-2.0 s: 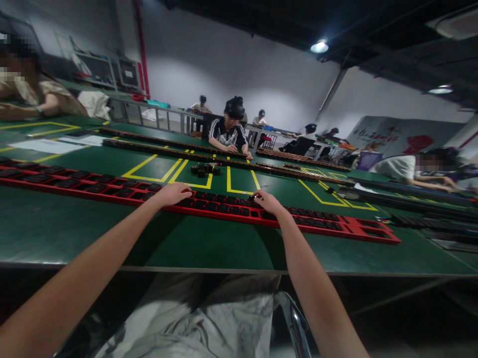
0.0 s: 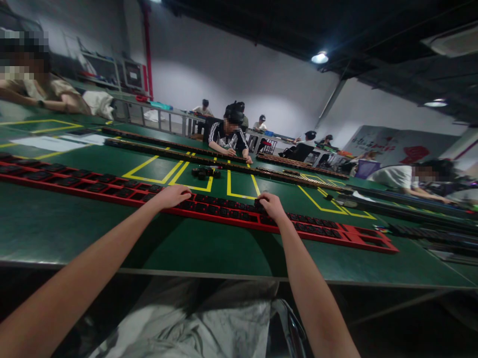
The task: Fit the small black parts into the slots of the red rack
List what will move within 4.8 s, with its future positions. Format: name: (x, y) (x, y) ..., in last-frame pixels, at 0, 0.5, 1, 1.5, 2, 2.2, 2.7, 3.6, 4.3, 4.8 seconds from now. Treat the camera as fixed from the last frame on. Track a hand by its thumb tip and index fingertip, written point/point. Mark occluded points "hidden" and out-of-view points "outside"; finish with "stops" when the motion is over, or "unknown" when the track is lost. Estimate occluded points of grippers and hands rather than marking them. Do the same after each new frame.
small black part: (259, 204) (256, 211) (255, 212) (253, 215) (253, 214) (253, 214) (254, 214) stops
right hand: (261, 200)/(256, 201) (256, 205)/(252, 210) (255, 207)/(253, 213) (248, 206)/(255, 215) (251, 206)/(250, 210) (251, 206)/(250, 210) (258, 212)/(250, 214) (258, 211)/(254, 213) stops

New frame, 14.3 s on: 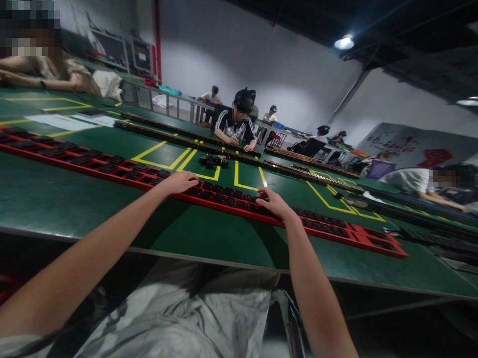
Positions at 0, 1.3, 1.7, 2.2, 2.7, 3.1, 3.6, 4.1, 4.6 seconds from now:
long red slotted rack: (211, 195) (211, 195) (211, 195) (211, 195) (212, 198) (219, 200) (236, 208) (252, 213) (246, 212)
left hand: (198, 182)/(198, 184) (202, 179)/(204, 179) (205, 185)/(206, 185) (201, 175)/(205, 173) (202, 177)/(206, 176) (210, 180)/(214, 180) (229, 188)/(234, 191) (248, 196)/(253, 200) (245, 194)/(248, 196)
right hand: (257, 201)/(256, 194) (252, 221)/(250, 194) (252, 221)/(251, 195) (255, 196)/(255, 190) (265, 186)/(265, 183) (266, 185)/(266, 183) (262, 187)/(261, 185) (261, 191)/(260, 192) (257, 198)/(257, 199)

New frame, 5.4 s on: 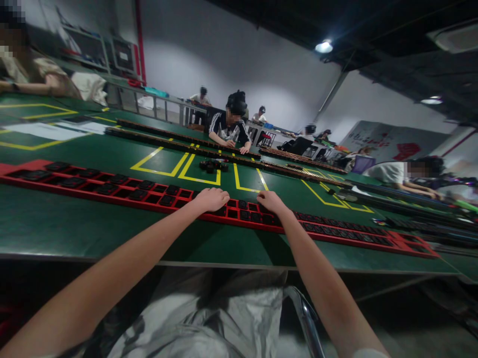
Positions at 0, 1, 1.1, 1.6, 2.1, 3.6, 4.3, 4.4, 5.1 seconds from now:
bunch of small black parts: (215, 165) (210, 165) (209, 165) (204, 181) (241, 195) stops
left hand: (228, 196)/(226, 200) (230, 198)/(226, 200) (230, 198)/(226, 199) (231, 197)/(225, 198) (230, 201)/(229, 201) (64, 163)/(56, 170) (230, 188)/(235, 186) (231, 191)/(235, 190) (232, 206)/(237, 199)
right hand: (256, 197)/(255, 199) (213, 156)/(220, 158) (208, 156)/(216, 157) (202, 185)/(201, 179) (251, 193)/(248, 193) (253, 195)/(253, 199) stops

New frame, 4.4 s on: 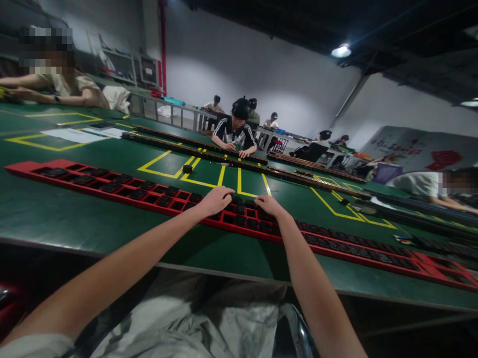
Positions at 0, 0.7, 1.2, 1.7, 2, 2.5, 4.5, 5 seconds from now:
small black part: hidden (229, 205) (230, 205) (230, 205) (230, 204) (229, 204) (56, 170) hidden
left hand: (230, 195)/(235, 194) (230, 210)/(236, 203) (230, 212)/(236, 202) (230, 213)/(237, 202) (231, 211)/(236, 201) (230, 210)/(236, 200) (78, 168)/(60, 171) (90, 157)/(81, 159)

